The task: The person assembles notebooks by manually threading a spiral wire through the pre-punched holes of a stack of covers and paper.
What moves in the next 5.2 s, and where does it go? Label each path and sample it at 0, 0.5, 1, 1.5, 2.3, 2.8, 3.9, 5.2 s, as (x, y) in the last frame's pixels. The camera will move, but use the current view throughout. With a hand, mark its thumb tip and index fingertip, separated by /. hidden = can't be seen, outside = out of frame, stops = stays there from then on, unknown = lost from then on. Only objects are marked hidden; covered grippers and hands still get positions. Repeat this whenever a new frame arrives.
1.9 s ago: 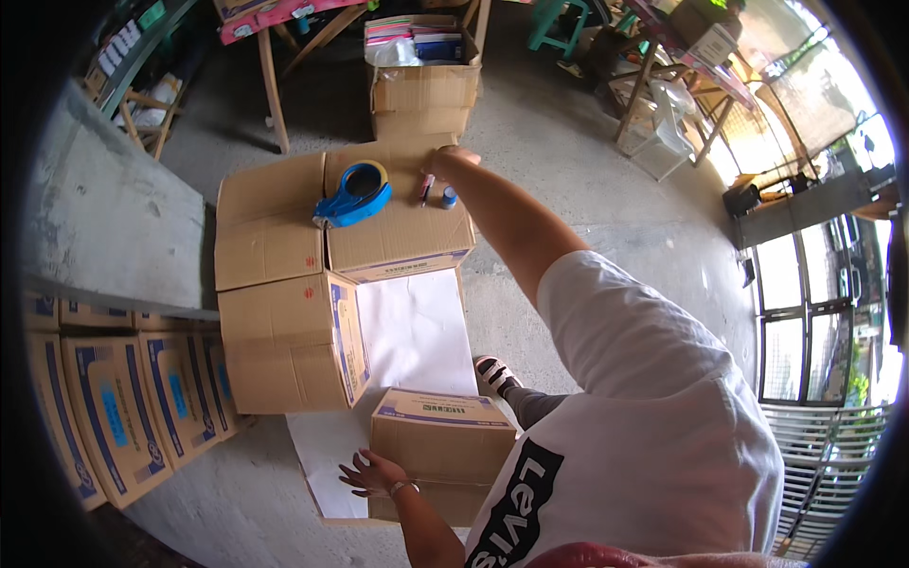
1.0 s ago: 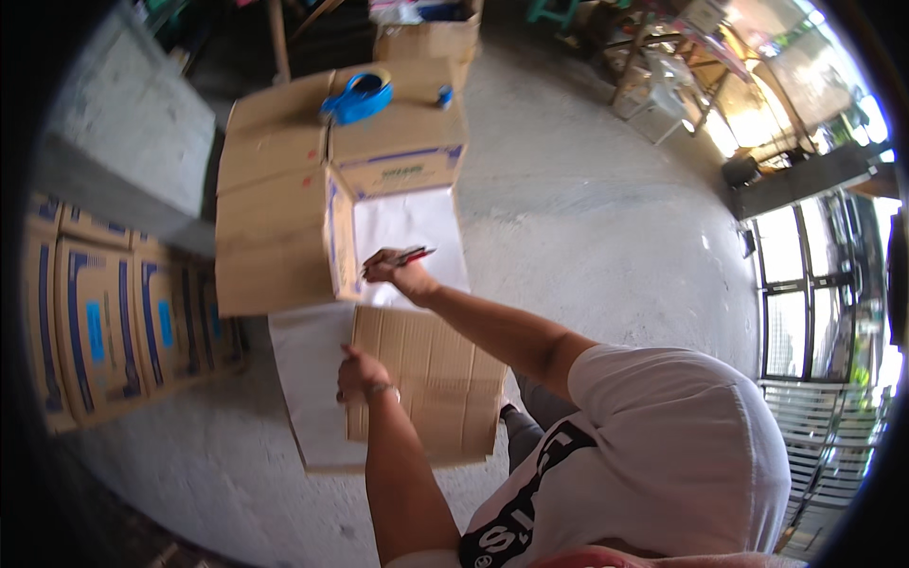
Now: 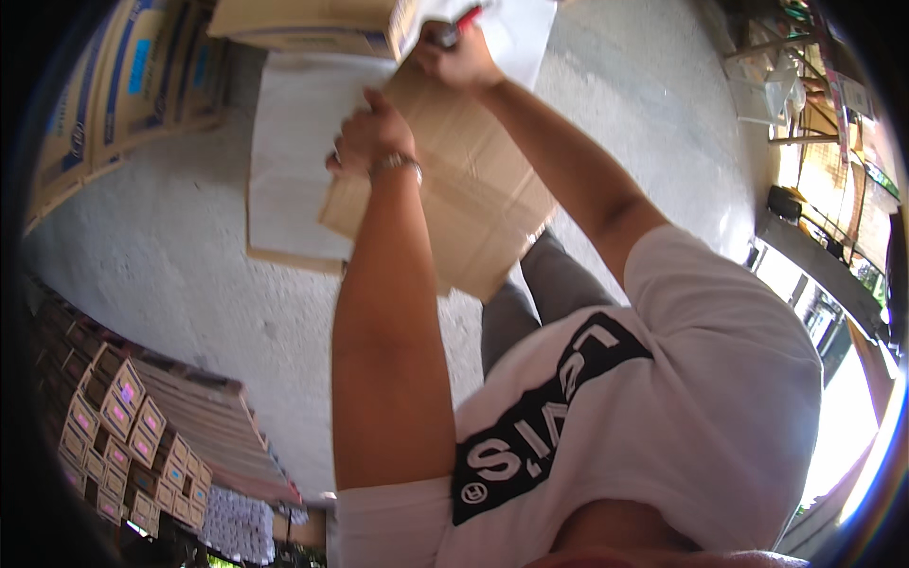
sealed cardboard box: (443, 177) (449, 183) (446, 185) (444, 180) (440, 195) (444, 199) (444, 186) (446, 185)
red and dark pens: (457, 27) (474, 28) (477, 23) (472, 31) (459, 43) (462, 42) (467, 34) (475, 32)
left hand: (367, 94)/(374, 126) (374, 98)/(382, 130) (374, 99)/(380, 131) (375, 97)/(380, 131) (369, 112)/(371, 139) (372, 113)/(374, 137) (374, 104)/(376, 130) (375, 102)/(380, 128)
right hand: (413, 50)/(420, 48) (422, 54)/(426, 55) (429, 48)/(431, 51) (427, 55)/(429, 52) (417, 69)/(424, 66) (423, 69)/(429, 66) (426, 58)/(433, 57) (430, 57)/(438, 57)

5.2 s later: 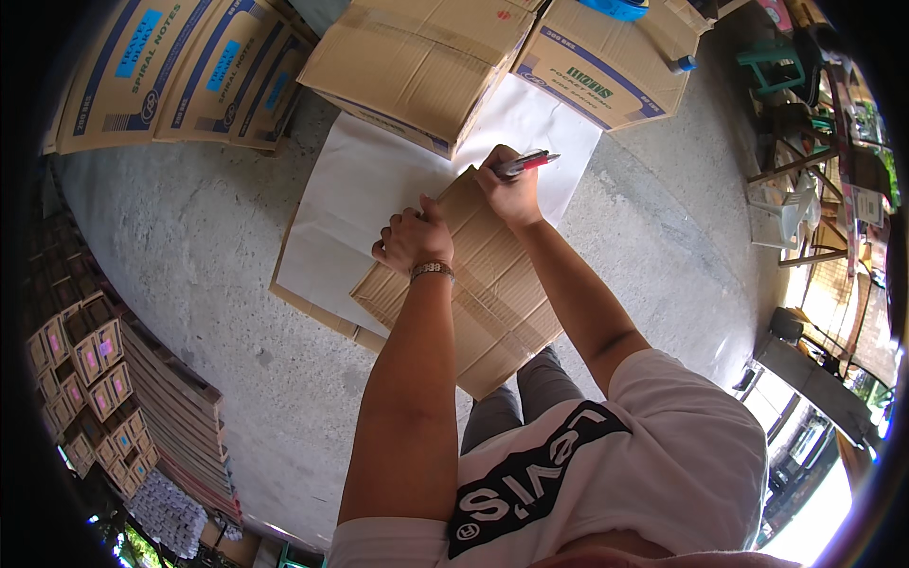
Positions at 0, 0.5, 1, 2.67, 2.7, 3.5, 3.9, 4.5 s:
sealed cardboard box: (466, 284) (466, 282) (465, 281) (486, 281) (486, 281) (486, 286) (484, 280) (475, 285)
red and dark pens: (523, 165) (532, 172) (525, 173) (633, 33) stops
small blue stamp: (683, 64) (683, 64) (683, 64) (668, 79) (668, 80) (546, 113) (676, 61) (673, 59)
left hand: (423, 198)/(421, 221) (423, 198)/(418, 220) (423, 197)/(420, 221) (418, 209)/(413, 228) (417, 210)/(412, 228) (417, 202)/(411, 224) (416, 208)/(411, 227) (396, 260)/(384, 256)
right hand: (479, 171)/(486, 173) (483, 177)/(492, 182) (482, 180)/(489, 182) (656, 68)/(668, 74) (649, 71)/(660, 79) (530, 120)/(531, 115) (654, 59)/(672, 51) (520, 253)/(518, 260)

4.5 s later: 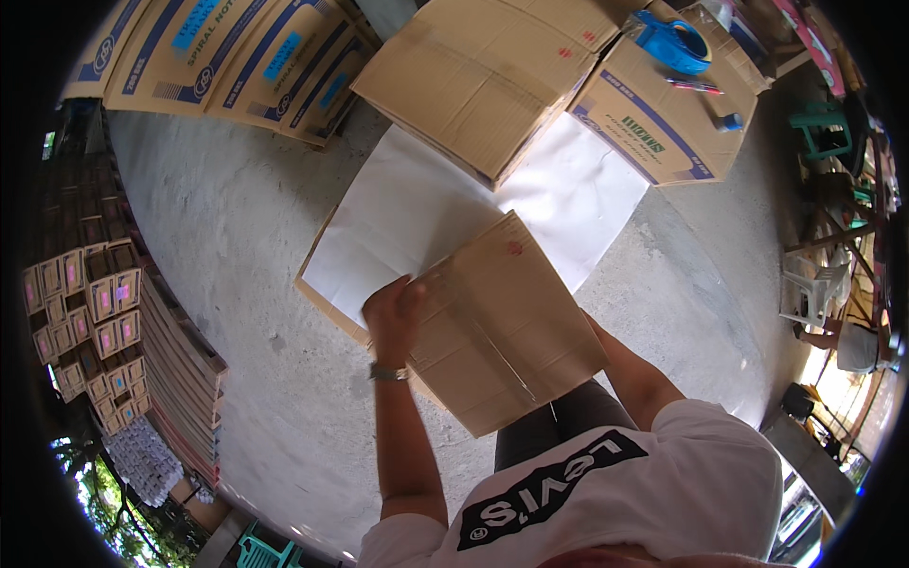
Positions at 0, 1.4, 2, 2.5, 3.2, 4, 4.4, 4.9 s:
sealed cardboard box: (494, 324) (369, 208) (374, 215) (374, 215) (374, 215) (374, 215) hidden hidden
red and dark pens: (695, 87) (695, 87) (695, 87) (659, 81) hidden hidden hidden hidden
small blue stamp: (730, 124) (730, 124) (734, 123) (787, 223) (725, 41) outside outside outside
blue tape dispenser: (672, 44) (672, 44) (672, 44) (647, 38) (655, 43) outside outside hidden
left hand: (420, 286)/(410, 279) (271, 225)/(288, 213) (543, 284)/(528, 259) (660, 101)/(653, 75) (651, 89)/(629, 76) outside outside outside
right hand: (547, 295)/(545, 301) (491, 184)/(472, 187) (703, 117)/(716, 101) (757, 227)/(756, 207) (794, 226)/(793, 234) outside outside outside

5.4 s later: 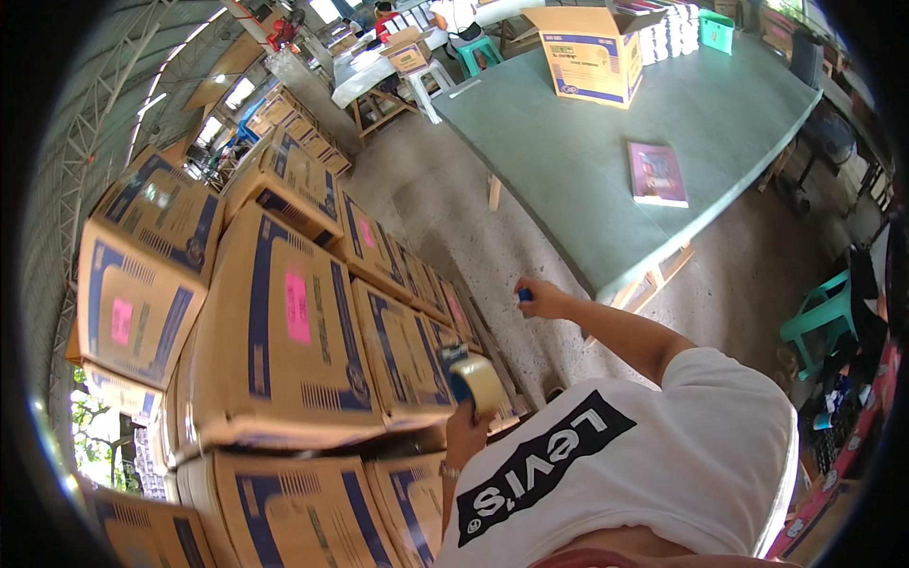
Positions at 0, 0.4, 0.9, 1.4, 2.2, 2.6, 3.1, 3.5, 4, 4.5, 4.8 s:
small blue stamp: (524, 294) (537, 173) (479, 102) (514, 82) (468, 44) (516, 43) (569, 48) (596, 37) (644, 21) (681, 11) (702, 20)
blue tape dispenser: (473, 381) (454, 179) (402, 146) (394, 107) (419, 73) (478, 32) (528, 2) outside outside outside outside
left hand: (494, 408)/(482, 410) (462, 212)/(457, 204) (409, 162)/(409, 164) (396, 118)/(396, 122) (418, 79)/(418, 80) (471, 39)/(471, 38) (519, 5)/(521, 5) (566, 2)/(565, 3) outside/(603, 2) outside outside
right hand: (519, 309)/(518, 293) (531, 179)/(539, 175) (479, 109)/(485, 98) (520, 85)/(532, 82) (470, 50)/(477, 47) (509, 116)/(514, 123) (568, 54)/(578, 56) (596, 43)/(601, 47) (620, 57)/(624, 64) (682, 16)/(687, 19) (677, 48)/(681, 53)

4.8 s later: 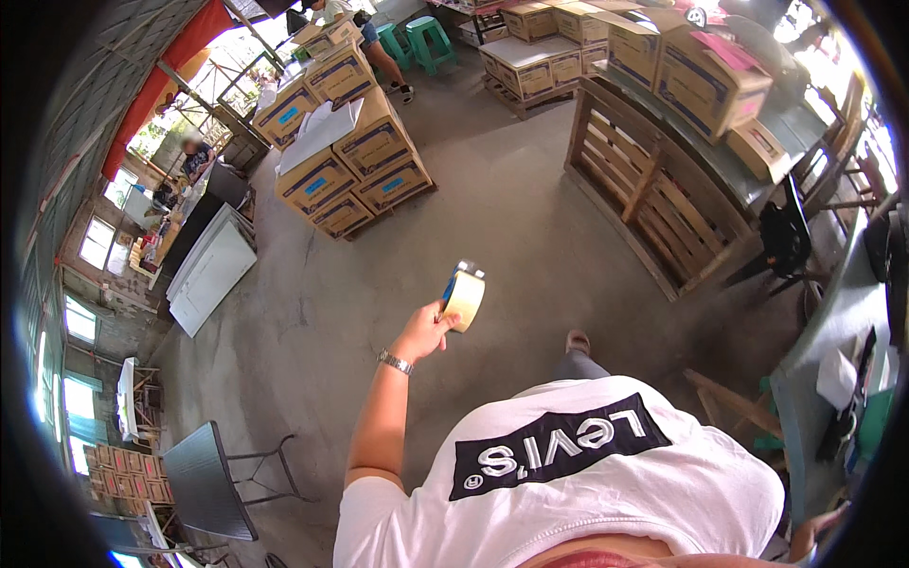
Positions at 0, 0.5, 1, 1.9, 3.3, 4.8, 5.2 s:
small blue stamp: (634, 282) (607, 194) (548, 137) hidden hidden hidden hidden
blue tape dispenser: (462, 297) (417, 151) (367, 79) (330, 66) (325, 70) hidden hidden
left hand: (460, 312)/(456, 319) (410, 164)/(408, 155) (356, 92)/(360, 82) (317, 73)/(319, 71) (330, 63)/(330, 63) (411, 67)/(412, 73) (411, 38)/(411, 42)
right hand: (668, 419)/(675, 413) (599, 198)/(611, 193) (541, 140)/(548, 138) (368, 35)/(358, 33) (344, 45)/(338, 43) outside outside

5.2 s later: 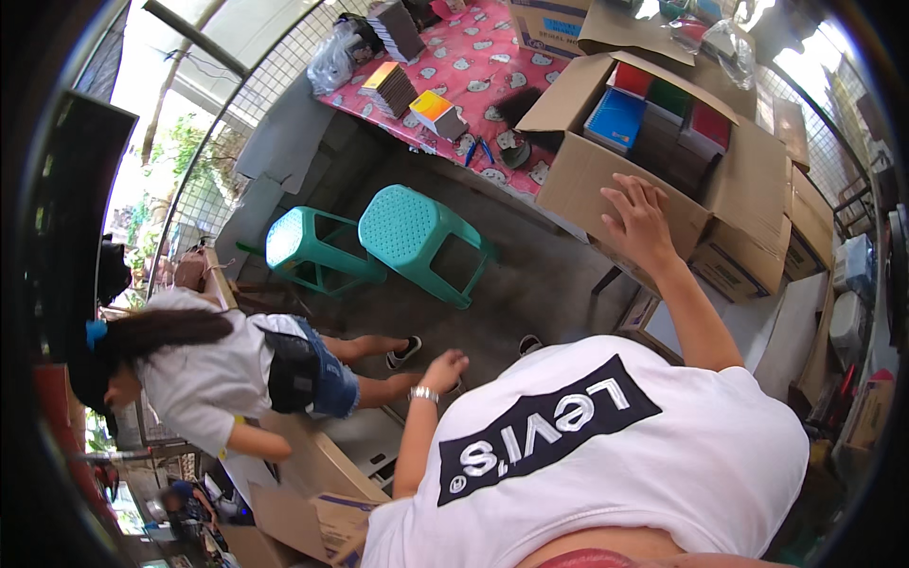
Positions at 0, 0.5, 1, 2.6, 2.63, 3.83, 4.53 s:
left hand: (467, 360)/(462, 353) (427, 207)/(428, 203) (423, 131)/(433, 120) (452, 111)/(462, 105) (451, 109)/(460, 102) (442, 107)/(449, 98) (442, 108)/(449, 99)
right hand: (612, 216)/(607, 192) (496, 179)/(489, 169) (493, 152)/(485, 148) (517, 156)/(528, 149) (512, 154)/(523, 146) (438, 124)/(451, 109) (437, 126)/(452, 108)

